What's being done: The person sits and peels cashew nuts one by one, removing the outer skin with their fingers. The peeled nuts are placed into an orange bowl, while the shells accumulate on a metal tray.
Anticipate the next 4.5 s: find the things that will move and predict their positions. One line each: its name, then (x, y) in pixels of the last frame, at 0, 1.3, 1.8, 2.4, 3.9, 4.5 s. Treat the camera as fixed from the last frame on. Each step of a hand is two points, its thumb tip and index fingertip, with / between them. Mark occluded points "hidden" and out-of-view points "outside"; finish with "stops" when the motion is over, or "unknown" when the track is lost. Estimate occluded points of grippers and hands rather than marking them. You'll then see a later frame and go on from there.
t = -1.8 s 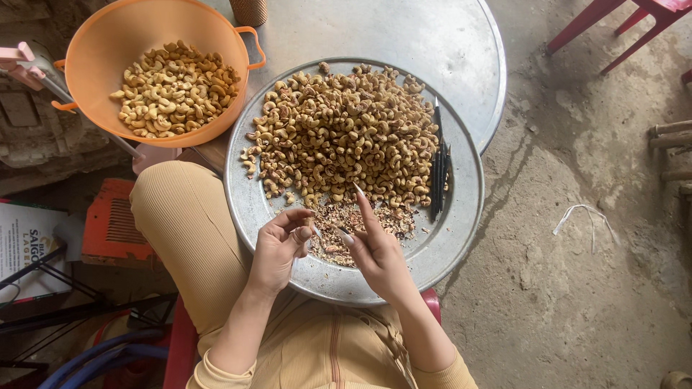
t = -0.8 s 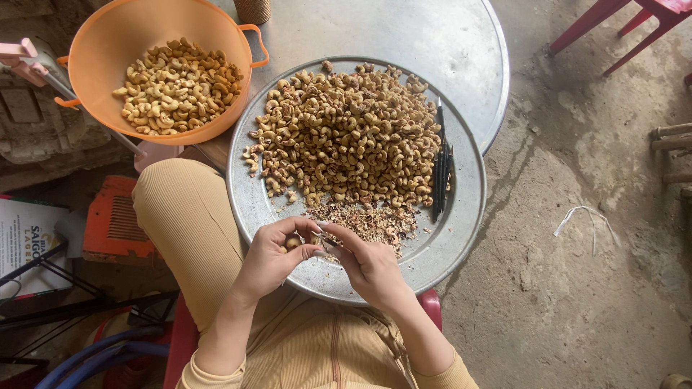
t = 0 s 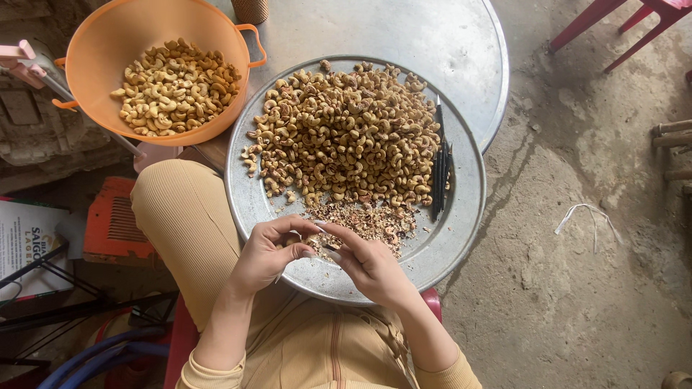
small peeling knife: (328, 251) (326, 247) (329, 245) (332, 244) (352, 234) (349, 238)
cashew nut: (311, 240) (315, 233) (314, 238) (319, 243) (316, 225) (322, 229)
handful of peeled cashews: (290, 241) (295, 238) (291, 243) (287, 246) (305, 249) hidden
left hand: (320, 249)/(321, 230) (324, 249)/(319, 225) (325, 253)/(319, 231) (330, 257)/(323, 234) (303, 216)/(323, 210) (321, 233)/(329, 220)
right hand: (335, 254)/(322, 226) (340, 255)/(330, 220) (339, 251)/(325, 226) (343, 250)/(326, 227) (357, 243)/(344, 221) (354, 245)/(347, 212)

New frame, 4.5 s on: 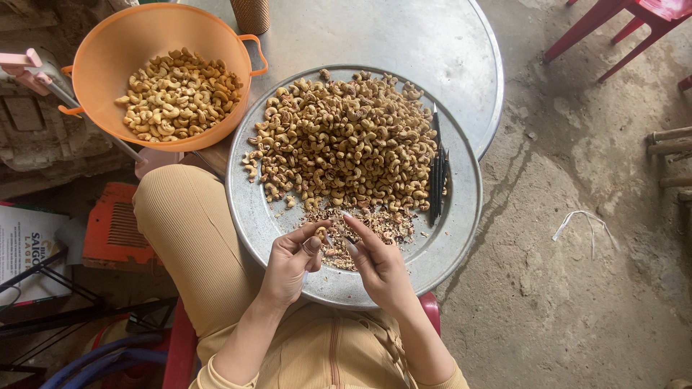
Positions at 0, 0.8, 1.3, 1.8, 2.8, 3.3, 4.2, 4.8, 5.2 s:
small peeling knife: (348, 241) (332, 248) (329, 247) (337, 245) (345, 234) (359, 232) (401, 226) (392, 223) (384, 228)
cashew nut: (321, 232) (326, 238) (323, 238) (325, 240) (327, 235) (307, 223) hidden hidden hidden
left hand: (321, 237)/(329, 224) (327, 248)/(330, 232) (322, 246)/(330, 232) (325, 249)/(330, 231) (324, 242)/(326, 239) (308, 233)/(310, 235) (350, 187)/(352, 203) (350, 199)/(356, 200) (281, 158)/(296, 161)
right hand: (353, 247)/(346, 216) (342, 255)/(333, 221) (340, 256)/(332, 223) (343, 257)/(337, 226) (348, 245)/(338, 219) (365, 239)/(361, 207) (407, 237)/(401, 209) (397, 234)/(392, 208) (387, 239)/(380, 211)

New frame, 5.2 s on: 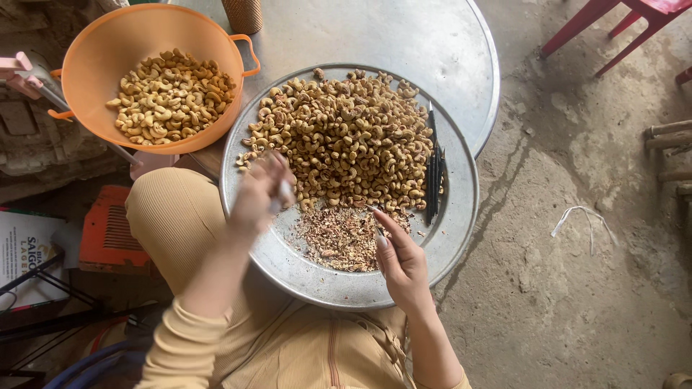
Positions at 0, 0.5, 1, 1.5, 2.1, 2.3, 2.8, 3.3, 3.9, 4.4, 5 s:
small peeling knife: (379, 230) (374, 236) (349, 246) (337, 245) (333, 237) (333, 235) (333, 236) (328, 240) (329, 237) (336, 237) (327, 249)
left hand: (276, 161)/(290, 163) (165, 55)/(177, 55) (323, 224)/(333, 208) (329, 239)/(335, 223) (324, 237)/(322, 219) (322, 237)/(322, 219) (319, 237)/(320, 221) (319, 238)/(320, 222) (322, 239)/(321, 219) (312, 233)/(315, 219) (314, 236)/(316, 224)
right hand: (383, 241)/(376, 214) (374, 244)/(371, 216) (357, 252)/(354, 208) (346, 250)/(340, 205) (346, 240)/(344, 203) (342, 244)/(339, 203) (339, 242)/(344, 204) (338, 245)/(342, 204) (337, 243)/(343, 202) (342, 243)/(344, 200) (333, 254)/(333, 206)

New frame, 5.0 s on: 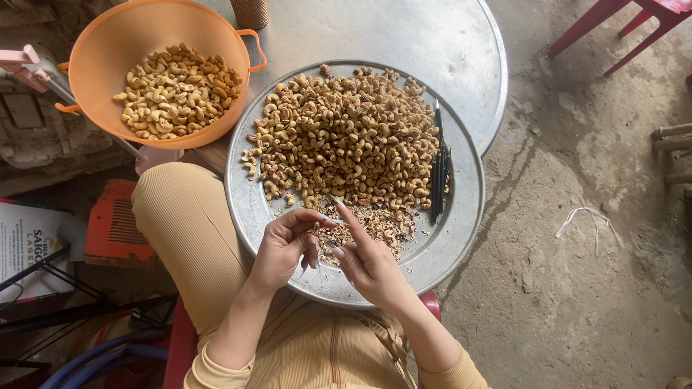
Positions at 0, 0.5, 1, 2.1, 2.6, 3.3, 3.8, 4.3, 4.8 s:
right hand: (338, 251)/(339, 203) (337, 250)/(340, 202) (339, 246)/(346, 203) (342, 247)/(334, 216) (339, 248)/(329, 216) (342, 254)/(329, 221) (341, 256)/(330, 222) (340, 253)/(330, 219) (343, 250)/(334, 217)

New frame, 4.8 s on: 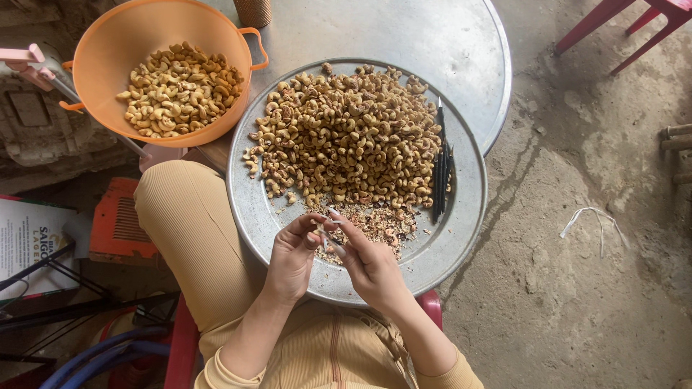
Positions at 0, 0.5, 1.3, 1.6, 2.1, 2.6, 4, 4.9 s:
left hand: (317, 233)/(323, 219) (322, 237)/(329, 224) (316, 234)/(327, 222) (313, 234)/(328, 221) (308, 230)/(323, 214) (312, 233)/(327, 219) (315, 238)/(337, 227) (311, 240)/(334, 227)

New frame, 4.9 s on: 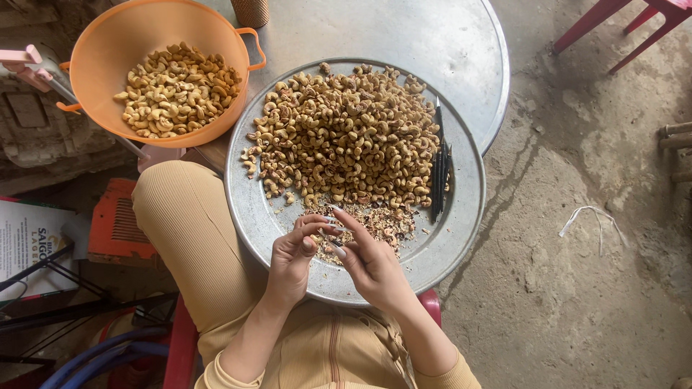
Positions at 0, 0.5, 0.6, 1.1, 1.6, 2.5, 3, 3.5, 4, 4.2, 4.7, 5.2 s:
left hand: (308, 241)/(332, 227) (303, 229)/(324, 217) (304, 229)/(323, 215) (307, 232)/(325, 220) (307, 231)/(324, 222) (309, 228)/(329, 221) (307, 234)/(324, 226) (314, 235)/(325, 233) (310, 234)/(322, 230) (311, 234)/(324, 230) stops
right hand: (341, 250)/(333, 209) (341, 245)/(339, 203) (340, 246)/(339, 205) (340, 248)/(334, 211) (337, 248)/(331, 211) (343, 243)/(351, 199) (340, 247)/(340, 209) (342, 248)/(328, 221) (340, 251)/(325, 222) (347, 240)/(329, 213) (342, 246)/(337, 208) (339, 247)/(335, 209)

